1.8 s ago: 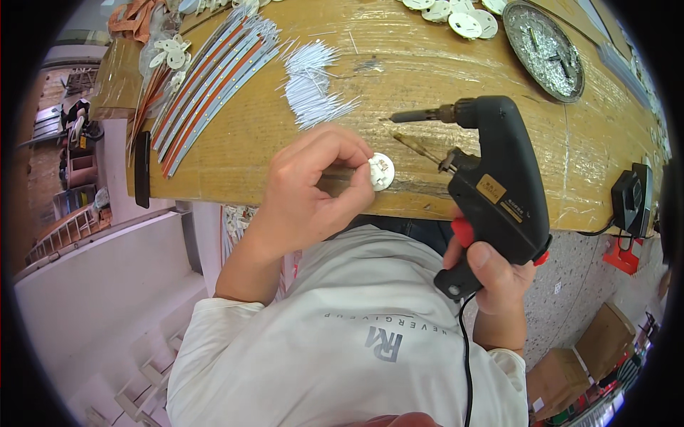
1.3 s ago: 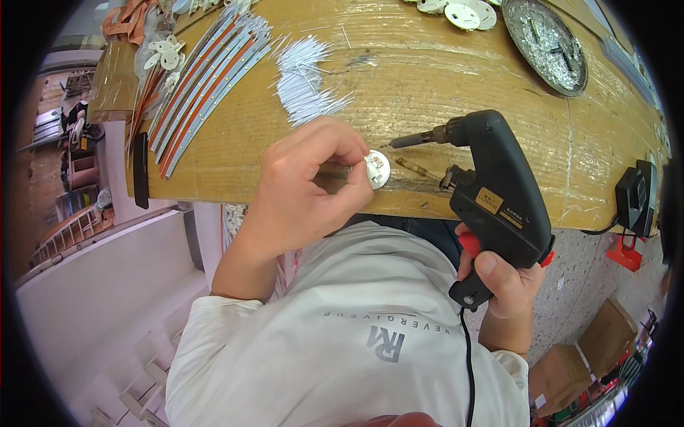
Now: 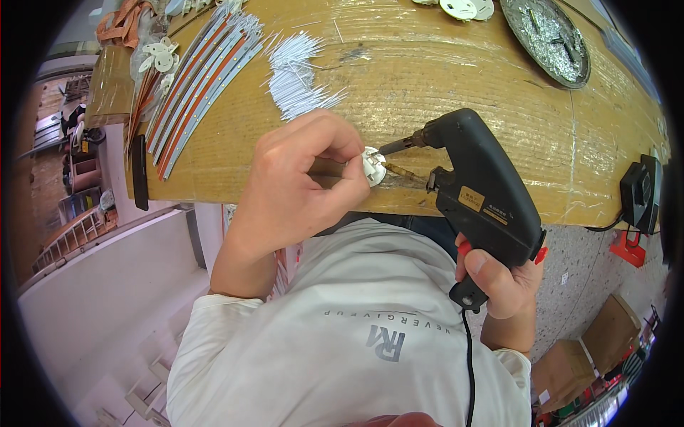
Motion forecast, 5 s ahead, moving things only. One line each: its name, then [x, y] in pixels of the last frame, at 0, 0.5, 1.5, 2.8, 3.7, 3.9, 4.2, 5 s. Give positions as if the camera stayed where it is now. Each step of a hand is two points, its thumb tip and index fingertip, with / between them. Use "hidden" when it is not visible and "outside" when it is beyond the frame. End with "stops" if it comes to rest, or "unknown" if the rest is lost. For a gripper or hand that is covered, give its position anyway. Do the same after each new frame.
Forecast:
black soldering gun: [485, 188] [484, 189] [497, 187] [527, 180] [504, 157] [551, 145] [549, 142] [557, 142]
round white plastic disc: [371, 167] [372, 166] [372, 167] [373, 175] [351, 172] stops
left hand: [358, 162]/[351, 160] [358, 163]/[352, 161] [357, 162]/[354, 159] [363, 158]/[360, 137] [365, 168]/[347, 138] [385, 189]/[359, 137] [263, 95]/[249, 87] [289, 166]/[286, 161]
right hand: [473, 257]/[470, 231] [473, 256]/[471, 235] [477, 253]/[475, 218] [477, 249]/[464, 187] [468, 219]/[443, 160] [523, 199]/[488, 149] [523, 189]/[489, 146] [486, 186]/[491, 131]

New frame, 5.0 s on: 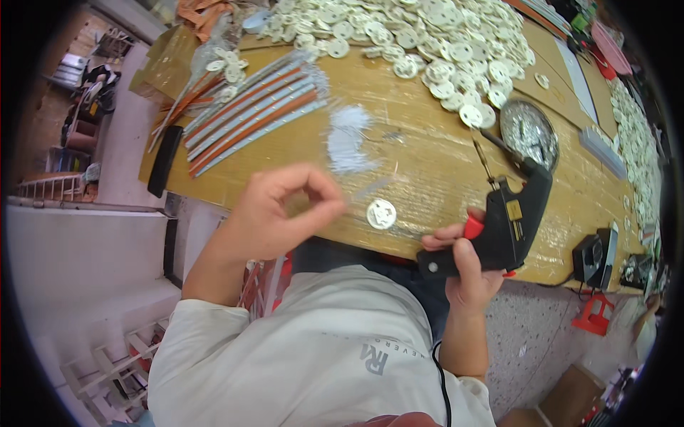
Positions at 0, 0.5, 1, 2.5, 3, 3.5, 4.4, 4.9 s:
black soldering gun: [517, 216] [502, 225] [478, 243] [461, 283] [458, 283] [490, 285] [494, 274] [473, 223]
LED strip with wire leads: [361, 195] [380, 273] [352, 266] [356, 243] [356, 243] [356, 242] [351, 244] [346, 254]
left hand: [336, 200]/[335, 196] [368, 280]/[366, 273] [387, 268]/[397, 253] [373, 235]/[373, 234] [373, 235]/[373, 234] [372, 236]/[372, 234] [373, 237]/[374, 230] [372, 243]/[378, 235]
right hand: [464, 242]/[473, 206] [430, 258]/[449, 214] [409, 262]/[427, 225] [447, 315]/[449, 289] [443, 312]/[447, 291] [449, 320]/[475, 270] [458, 310]/[473, 264] [398, 261]/[419, 216]

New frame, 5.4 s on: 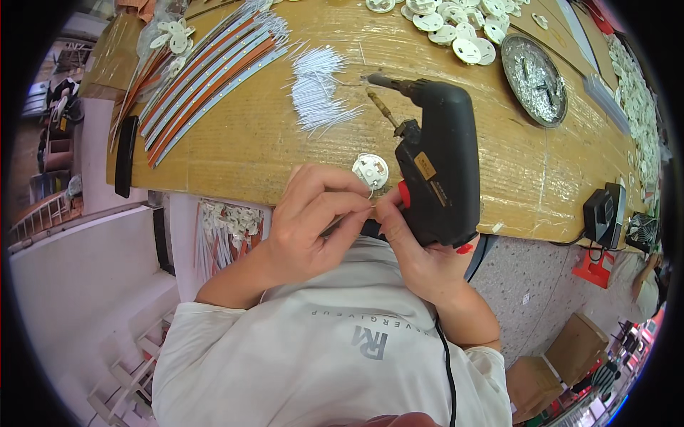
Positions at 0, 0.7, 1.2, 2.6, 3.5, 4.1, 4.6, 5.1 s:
black soldering gun: [440, 165] [446, 159] [449, 160] [485, 168] [456, 226] [454, 226] [454, 226] [461, 227]
LED strip with wire leads: [331, 227] hidden hidden [342, 191] stops
left hand: [361, 209]/[364, 200] [357, 180]/[358, 176] [352, 177]/[355, 171] [355, 184]/[361, 179] stops
right hand: [386, 213]/[398, 178] [407, 210]/[405, 171] [410, 215]/[407, 172] [442, 221]/[438, 167] [437, 277]/[433, 262] [434, 277]/[433, 269] [434, 277]/[432, 269] [437, 282]/[435, 254]

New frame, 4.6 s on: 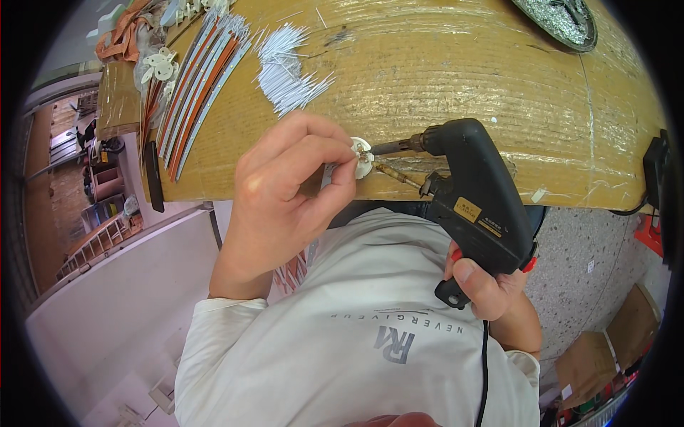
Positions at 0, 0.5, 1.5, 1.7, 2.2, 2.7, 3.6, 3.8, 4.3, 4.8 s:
black soldering gun: [482, 197] [493, 197] [528, 196] [538, 197] [617, 138] [603, 97] [584, 92] [588, 103] [591, 106] [590, 108]
round white plastic disc: [359, 158] [359, 158] [375, 194] [374, 192] [239, 213] hidden hidden hidden hidden hidden
round white plastic disc: hidden hidden hidden hidden hidden hidden hidden [262, 9] [350, 152] [351, 156]
LED strip with wire leads: [327, 176] [326, 176] [314, 215] hidden hidden hidden hidden hidden hidden hidden
left hand: [344, 167]/[350, 155] [343, 167]/[349, 155] [355, 197]/[358, 191] [353, 197]/[352, 190] [228, 221]/[227, 223] [270, 232]/[266, 221] outside [263, 31]/outside [353, 178]/[351, 139] [367, 179]/[359, 135]
right hand: [459, 264]/[458, 254] [464, 270]/[462, 233] [490, 268]/[480, 216] [495, 271]/[483, 215] [579, 218]/[539, 146] [588, 170]/[546, 114] [568, 151]/[535, 108] [565, 155]/[533, 112] [568, 169]/[536, 113] [563, 172]/[533, 118]

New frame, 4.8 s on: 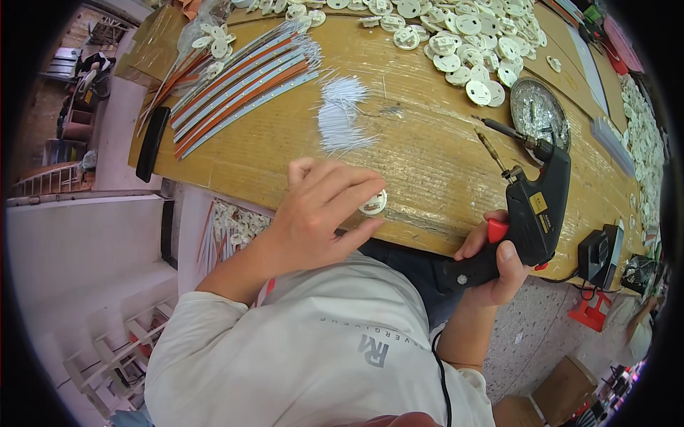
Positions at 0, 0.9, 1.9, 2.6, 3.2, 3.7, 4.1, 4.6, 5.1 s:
black soldering gun: [541, 207] [538, 205] [540, 212] [465, 244] [461, 243] [467, 238] [495, 236] [465, 249] [475, 246]
short white wire: hidden hidden [364, 163] [354, 191] stops
left hand: [372, 220]/[385, 187] [363, 155]/[359, 142] [355, 166]/[355, 164] [361, 190]/[359, 188] [362, 191]/[360, 188] [362, 190]/[360, 189] [362, 190]/[358, 188] [363, 191]/[359, 190] [367, 192]/[365, 191]
right hand: [512, 242]/[499, 207] [510, 240]/[498, 206] [506, 248]/[501, 207] [438, 281]/[445, 261] [437, 278]/[446, 254] [442, 280]/[449, 254] [461, 287]/[479, 236] [443, 280]/[454, 257] [453, 282]/[459, 258]

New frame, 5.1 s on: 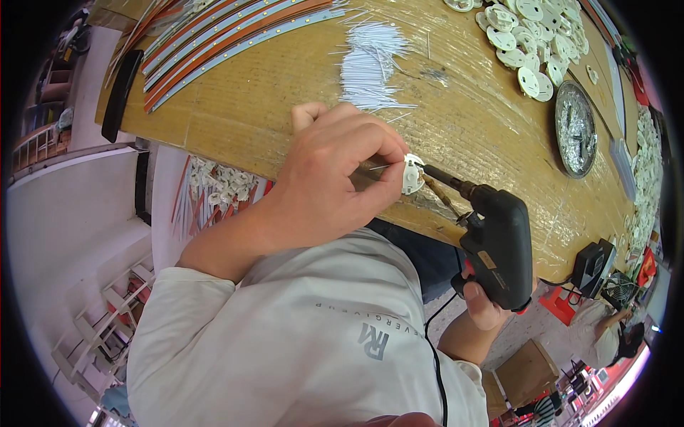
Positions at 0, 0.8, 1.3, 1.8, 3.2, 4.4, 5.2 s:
black soldering gun: [499, 247] [488, 246] [491, 243] [515, 243] [526, 210] [546, 211] [541, 210]
left hand: [392, 167]/[392, 167] [393, 166]/[390, 166] [394, 164]/[393, 165] [394, 164]/[393, 165] [407, 174]/[413, 169] [397, 167]/[404, 165] [397, 170]/[399, 169]
right hand: [474, 283]/[478, 253] [464, 281]/[474, 254] [464, 282]/[475, 251] [464, 290]/[514, 226] [463, 253]/[462, 177] [501, 245]/[491, 195] [499, 247]/[492, 195]

